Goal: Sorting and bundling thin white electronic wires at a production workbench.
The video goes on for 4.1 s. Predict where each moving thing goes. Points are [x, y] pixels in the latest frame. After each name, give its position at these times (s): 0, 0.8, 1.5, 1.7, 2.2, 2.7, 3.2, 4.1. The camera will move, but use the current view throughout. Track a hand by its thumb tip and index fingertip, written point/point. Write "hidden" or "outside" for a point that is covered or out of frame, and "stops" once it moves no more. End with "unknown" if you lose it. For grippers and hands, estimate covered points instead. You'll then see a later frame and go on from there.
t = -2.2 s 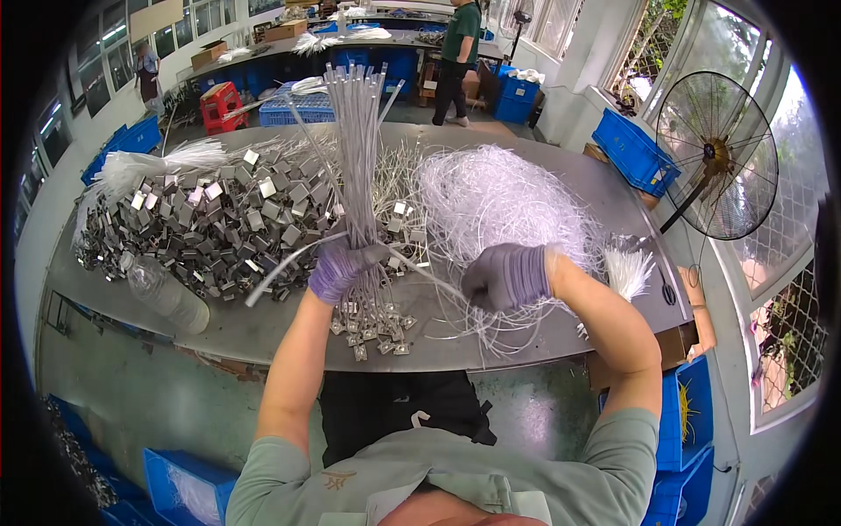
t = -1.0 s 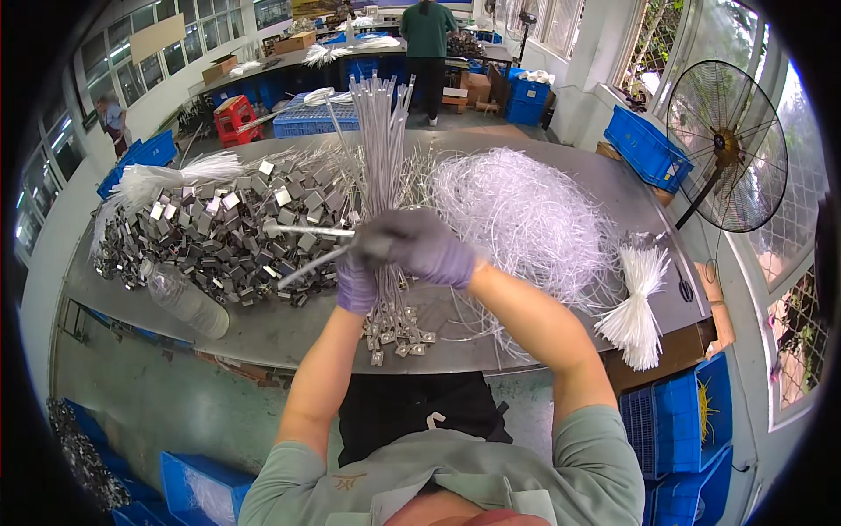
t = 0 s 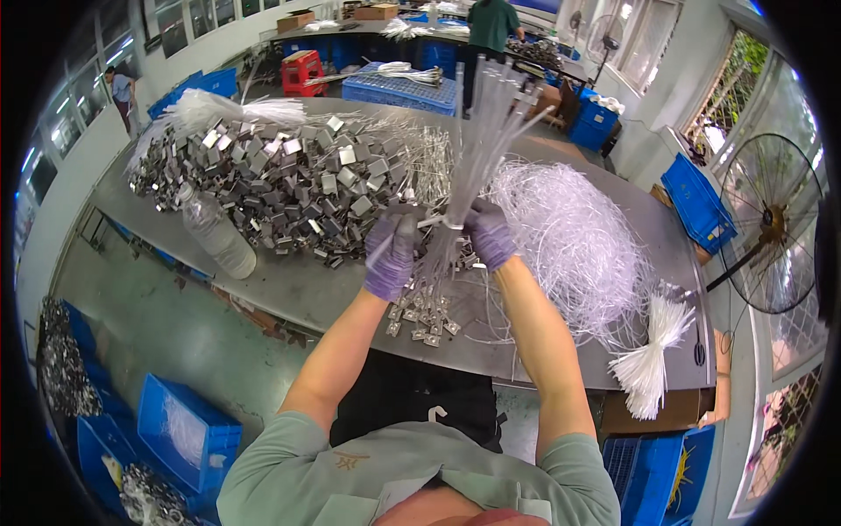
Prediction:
left hand: [416, 218]/[425, 218] [470, 248]/[468, 234] [452, 240]/[450, 199] [441, 216]/[443, 203] [448, 231]/[443, 212] [410, 225]/[423, 231] [412, 227]/[425, 246] [457, 258]/[452, 245]
right hand: [456, 208]/[452, 210] [482, 226]/[455, 203] [463, 242]/[460, 214] [460, 240]/[456, 214] [454, 231]/[455, 224] [480, 241]/[482, 234] [453, 262]/[449, 256] [466, 239]/[448, 226]

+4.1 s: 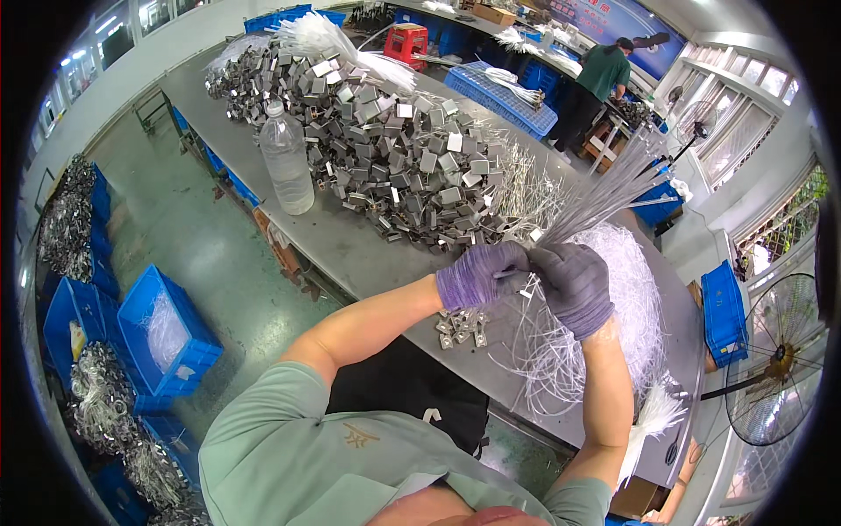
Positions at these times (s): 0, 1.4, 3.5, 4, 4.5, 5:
bundle of sleeved wires with metal ends: [540, 247] [541, 241] outside outside stops
left hand: [526, 281]/[526, 267] [521, 256]/[527, 242] [464, 332]/[459, 332] [464, 367]/[465, 360] [424, 347]/[424, 341] [422, 332]/[422, 326]
right hand: [546, 268]/[537, 250] [534, 260]/[534, 250] outside [533, 475]/[533, 473] [530, 410]/[533, 408] [547, 407]/[549, 408]

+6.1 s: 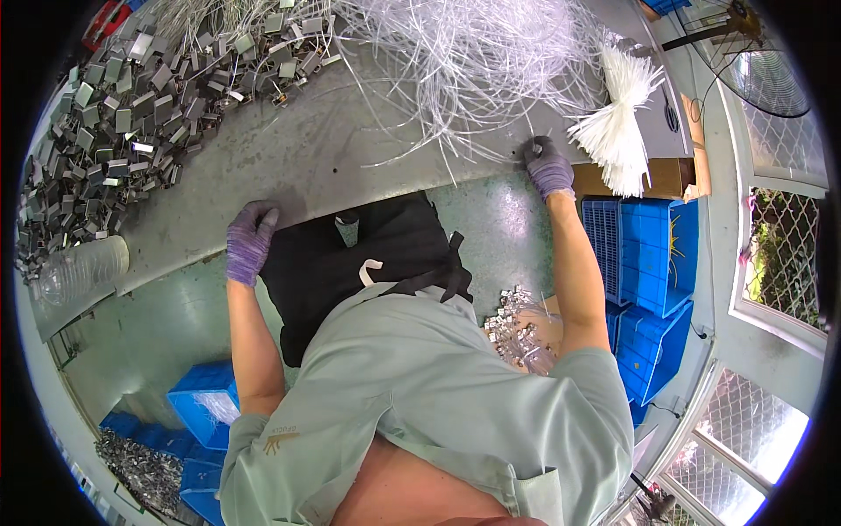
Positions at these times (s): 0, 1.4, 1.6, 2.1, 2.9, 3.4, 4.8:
thin white wire with metal end: hidden hidden hidden hidden [252, 194] [240, 199] [260, 137]
clear plastic sleeve tube: [528, 121] [720, 74] [727, 77] [371, 90] [249, 92] [283, 77] [270, 52]
left hand: [273, 213]/[271, 207] [256, 155]/[247, 142] [246, 106]/[228, 92] [255, 102]/[239, 101] [248, 334]/[273, 352] [246, 339]/[253, 326] [242, 242]/[274, 226]
right hand: [528, 148]/[537, 140] [708, 109]/[701, 106] [703, 116]/[702, 104] [370, 121]/[364, 118] [240, 145]/[237, 140] [270, 81]/[265, 78] [253, 182]/[262, 186]

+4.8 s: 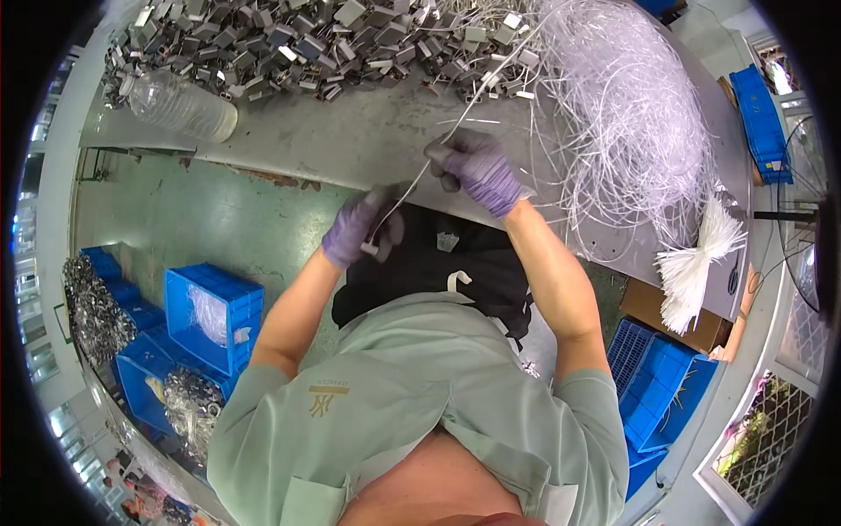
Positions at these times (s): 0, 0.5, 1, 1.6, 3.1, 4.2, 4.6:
thin white wire with metal end: [460, 121] [503, 86] [527, 124] stops
thin white wire with metal end: hidden hidden [432, 92] [420, 96] [437, 96] [403, 154] [392, 185]
clear plastic sleeve tube: [506, 62] [518, 46] hidden hidden hidden hidden hidden
clear plastic sleeve tube: hidden hidden hidden [631, 244] [545, 225] [487, 136] [478, 121]
left hand: [386, 192]/[409, 197] [447, 124]/[435, 96] [425, 114]/[418, 102] [396, 138]/[391, 129] [458, 144]/[454, 129] [333, 266]/[332, 296] [324, 292]/[322, 313]
right hand: [430, 151]/[430, 159] [472, 133]/[476, 135] [633, 249]/[636, 238] [616, 276]/[619, 267] [560, 229]/[553, 228] [423, 166]/[412, 167] [402, 166]/[387, 163]

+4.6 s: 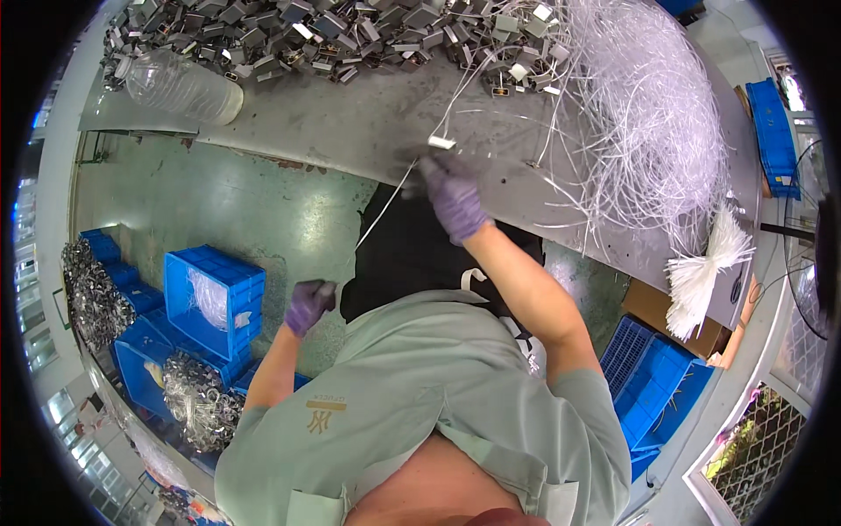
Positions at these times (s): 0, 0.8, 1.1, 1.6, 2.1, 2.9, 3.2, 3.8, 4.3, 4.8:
thin white wire with metal end: [407, 174] [422, 194] [427, 193] [451, 184] [472, 178] [517, 147] [520, 122] [526, 129] [527, 113] [535, 120]
thin white wire with metal end: [453, 105] [453, 105] [453, 105] [453, 105] [453, 105] [453, 105] [453, 105] [453, 105] [474, 84] [448, 90]
clear plastic sleeve tube: [506, 114] [541, 122] [572, 118] [603, 110] [589, 127] [593, 101] [592, 84] [584, 76] hidden hidden
left hand: [333, 284]/[330, 305] [313, 301]/[301, 311] [319, 289]/[310, 302] [332, 273]/[320, 291] [343, 266]/[329, 286] [424, 204]/[419, 224] [436, 160]/[447, 173] [468, 142]/[480, 145] [500, 141]/[481, 106] [431, 142]/[436, 126]
right hand: [424, 157]/[407, 152] [515, 116]/[501, 108] [543, 112]/[527, 103] [600, 109]/[578, 97] [611, 116]/[592, 109] [470, 170]/[474, 174] [485, 149]/[486, 158] [521, 118]/[520, 131] [538, 107]/[542, 115] [596, 257]/[604, 249]

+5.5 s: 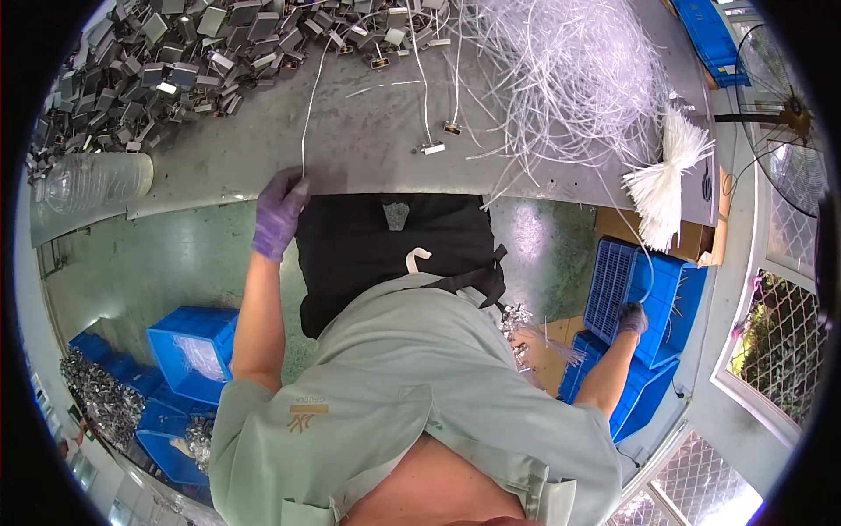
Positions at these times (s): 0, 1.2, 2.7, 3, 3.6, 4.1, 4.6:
thin white wire with metal end: [313, 99] [321, 176] [346, 117] [356, 122] [438, 88] [444, 75] hidden
clear plastic sleeve tube: [637, 237] [416, 47] [454, 3] outside hidden hidden hidden
left hand: [305, 182]/[305, 170] [279, 316]/[286, 331] [296, 232]/[312, 217] [286, 178]/[306, 168] [341, 71]/[320, 55] [346, 139]/[344, 136] [337, 162]/[333, 153]
right hand: [632, 296]/[629, 293] [399, 55]/[391, 48] [325, 161]/[323, 169] [311, 203]/[319, 205] [446, 93]/[453, 83] [379, 144]/[379, 135] [463, 116]/[435, 101]

